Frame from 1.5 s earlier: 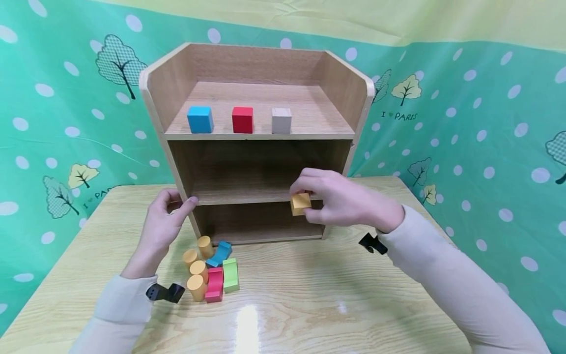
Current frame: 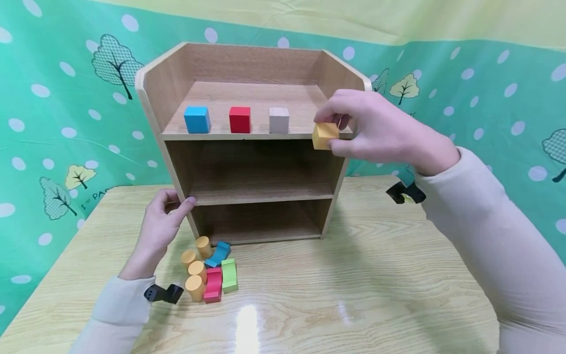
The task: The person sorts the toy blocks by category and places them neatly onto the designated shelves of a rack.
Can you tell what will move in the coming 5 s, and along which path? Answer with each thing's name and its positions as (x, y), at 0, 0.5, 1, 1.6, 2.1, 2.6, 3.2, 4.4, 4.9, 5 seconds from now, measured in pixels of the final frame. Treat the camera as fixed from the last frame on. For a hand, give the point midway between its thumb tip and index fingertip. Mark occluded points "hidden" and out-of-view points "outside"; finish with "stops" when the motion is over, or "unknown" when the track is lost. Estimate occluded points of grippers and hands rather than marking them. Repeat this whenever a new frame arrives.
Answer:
yellow cube block: (325, 136) (320, 125) (309, 118) stops
right hand: (322, 133) (317, 120) (307, 112) (308, 115) (308, 115) (308, 105) (305, 112) (294, 169) (282, 191) (279, 198)

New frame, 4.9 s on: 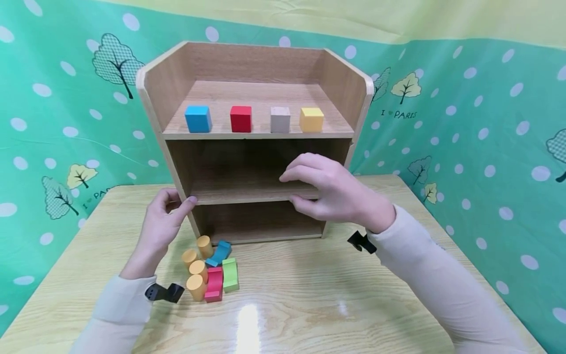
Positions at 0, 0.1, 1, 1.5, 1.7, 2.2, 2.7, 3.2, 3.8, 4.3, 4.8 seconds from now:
right hand: (283, 191) (280, 197) (258, 226) (249, 235) (244, 239) (236, 247) (229, 251) (222, 261) (220, 274) (223, 274) (221, 279)

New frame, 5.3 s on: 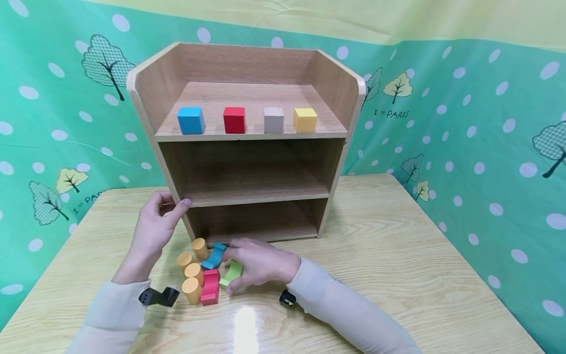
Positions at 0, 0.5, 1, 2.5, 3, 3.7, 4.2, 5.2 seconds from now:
green arch block: (232, 275) (231, 277) (232, 277) (234, 274) (235, 260) (233, 239) (225, 220) (211, 196)
right hand: (219, 281) (223, 281) (226, 278) (230, 278) (231, 265) (229, 243) (219, 224) (203, 198)

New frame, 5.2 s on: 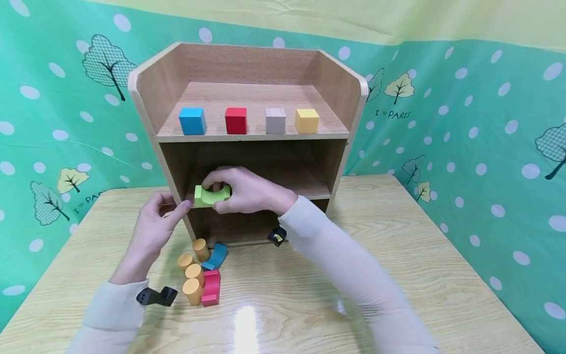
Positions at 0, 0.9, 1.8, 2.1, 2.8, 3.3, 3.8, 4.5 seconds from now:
right hand: (205, 199) (201, 198) (201, 198) (201, 196) (219, 192) (225, 206) (221, 230) (213, 249)

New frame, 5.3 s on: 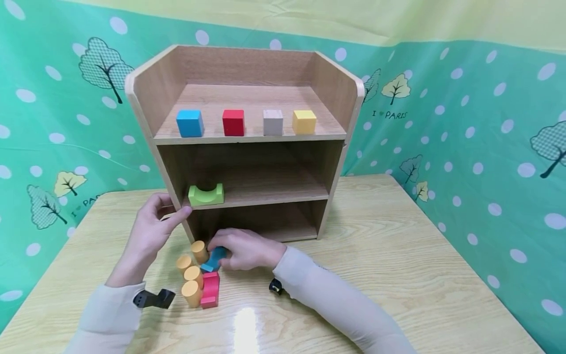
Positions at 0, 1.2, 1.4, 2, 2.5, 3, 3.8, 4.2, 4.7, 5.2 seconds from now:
blue arch block: (214, 260) (218, 264) (219, 264) (226, 264) (226, 264) (227, 264) (234, 257) (238, 254) (244, 246) (248, 235)
right hand: (208, 260) (214, 262) (213, 266) (219, 269) (219, 269) (219, 268) (227, 261) (231, 257) (236, 249) (241, 239)

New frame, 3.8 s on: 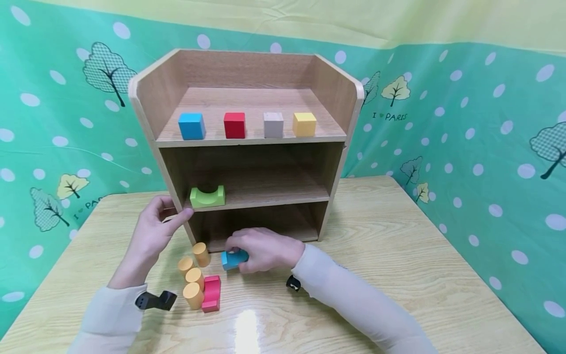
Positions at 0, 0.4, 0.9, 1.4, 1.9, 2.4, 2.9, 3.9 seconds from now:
blue arch block: (235, 259) (239, 256) (245, 248) (249, 237) (251, 223) (252, 202) (250, 198) (248, 194)
right hand: (228, 263) (232, 259) (238, 251) (242, 240) (243, 227) (243, 206) (242, 199) (241, 195)

